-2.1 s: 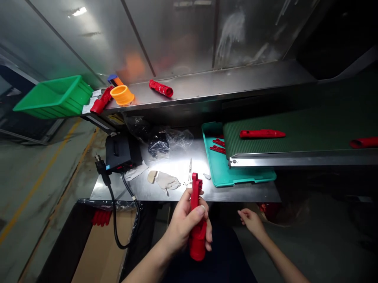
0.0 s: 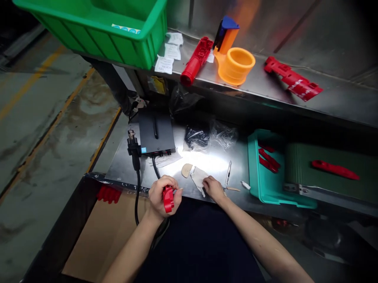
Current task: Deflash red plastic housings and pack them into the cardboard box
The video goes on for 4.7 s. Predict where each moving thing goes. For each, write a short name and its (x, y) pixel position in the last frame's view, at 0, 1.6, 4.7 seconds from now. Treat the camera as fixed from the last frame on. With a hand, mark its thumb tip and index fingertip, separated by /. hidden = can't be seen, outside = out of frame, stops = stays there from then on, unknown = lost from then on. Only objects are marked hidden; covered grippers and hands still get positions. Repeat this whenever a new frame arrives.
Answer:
red plastic housing: (169, 199) (193, 204) (83, 217)
black heat gun: (134, 149) (134, 149) (173, 209)
left hand: (179, 189)/(175, 187) (204, 202)/(195, 199) (99, 230)/(92, 241)
right hand: (201, 184)/(203, 181) (203, 197)/(198, 202) (178, 237)/(160, 220)

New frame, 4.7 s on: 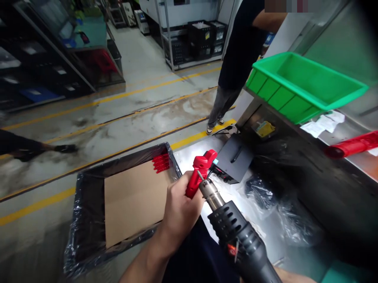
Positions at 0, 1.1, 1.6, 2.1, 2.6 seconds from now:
red plastic housing: (200, 173) (200, 174) (202, 174) (198, 185) (190, 186)
black heat gun: (236, 232) (237, 235) (255, 201) (271, 173) (211, 159)
left hand: (198, 189)/(197, 192) (197, 190)/(197, 194) (199, 189)/(200, 192) (205, 181)/(210, 176) (197, 195)/(204, 172)
right hand: (230, 261)/(223, 228) (226, 243)/(221, 225) unknown

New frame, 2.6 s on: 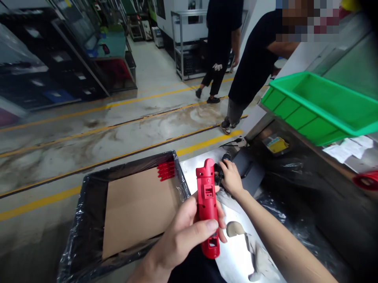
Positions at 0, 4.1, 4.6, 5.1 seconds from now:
red plastic housing: (208, 209) (169, 183) (166, 176) (166, 176)
black heat gun: (220, 171) (220, 164) stops
left hand: (217, 222)/(222, 194) (168, 177)/(169, 178) unknown
right hand: (218, 171)/(219, 163) (184, 218)/(185, 213) unknown

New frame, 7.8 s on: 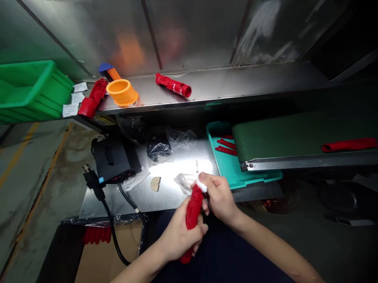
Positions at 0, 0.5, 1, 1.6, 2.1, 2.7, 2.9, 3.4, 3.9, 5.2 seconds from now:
red plastic housing: (193, 220) (192, 235) (204, 257) (206, 262) (197, 234) (199, 230) (204, 243) (136, 216) (142, 213) (183, 245)
white cloth: (191, 183) (181, 203) (184, 218) (189, 221) (200, 204) (196, 200) (193, 210) (173, 173) stops
small white scraper: (216, 179) (216, 179) (216, 179) (216, 179) (216, 179) (216, 179) (216, 179) (216, 179) (199, 178) (201, 230)
left hand: (212, 224)/(204, 209) (199, 247)/(211, 236) (202, 253)/(207, 249) (203, 254)/(215, 257) (201, 242)/(201, 234) (199, 241)/(209, 229) (200, 253)/(218, 253) (151, 206)/(147, 202) (154, 219)/(155, 201) (186, 246)/(180, 240)
right hand: (198, 176)/(196, 192) (185, 214)/(186, 227) (195, 239)/(195, 245) (198, 238)/(201, 245) (203, 242)/(189, 215) (203, 200)/(194, 212) (194, 216)/(195, 233) (189, 179)/(191, 174) (185, 177)/(185, 179) (181, 228)/(174, 234)

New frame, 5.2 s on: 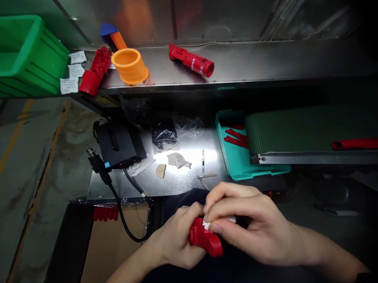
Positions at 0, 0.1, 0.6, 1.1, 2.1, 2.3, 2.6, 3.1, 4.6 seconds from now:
red plastic housing: (205, 237) (206, 238) (203, 242) (206, 241) (210, 256) (205, 249) (198, 206) (196, 208) (146, 191)
small white scraper: (219, 222) (220, 220) (217, 225) (220, 224) (235, 248) (233, 263) (230, 187) (214, 187) (215, 154)
left hand: (207, 238)/(203, 233) (204, 237)/(199, 233) (204, 237)/(199, 233) (203, 234)/(199, 233) (203, 238)/(206, 235) (201, 237)/(204, 235) (201, 218)/(198, 213) (210, 219)/(204, 203) (156, 180)/(150, 183)
right hand: (213, 227)/(207, 233) (211, 223)/(207, 231) (210, 228)/(205, 235) (211, 222)/(210, 230) (226, 252)/(222, 260) (223, 268)/(221, 279) (232, 190)/(228, 193) (213, 189)/(206, 183) (189, 159)/(190, 157)

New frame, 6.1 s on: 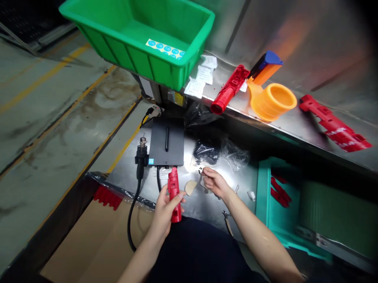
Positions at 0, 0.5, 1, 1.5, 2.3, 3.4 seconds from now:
red plastic housing: (174, 195) (236, 220) (303, 265) outside (268, 228) (265, 240)
tan-handled cutting pliers: (227, 221) hidden hidden hidden hidden (269, 227)
small black insert: (201, 171) (255, 225) outside outside (277, 247) (268, 266)
left hand: (186, 191)/(178, 183) (254, 225)/(236, 202) (303, 252)/(305, 248) (340, 278)/(334, 269) (284, 255)/(272, 219) (269, 228)/(264, 223)
right hand: (202, 169)/(200, 171) (261, 232)/(255, 218) outside outside (284, 261)/(290, 252) (273, 248)/(258, 232)

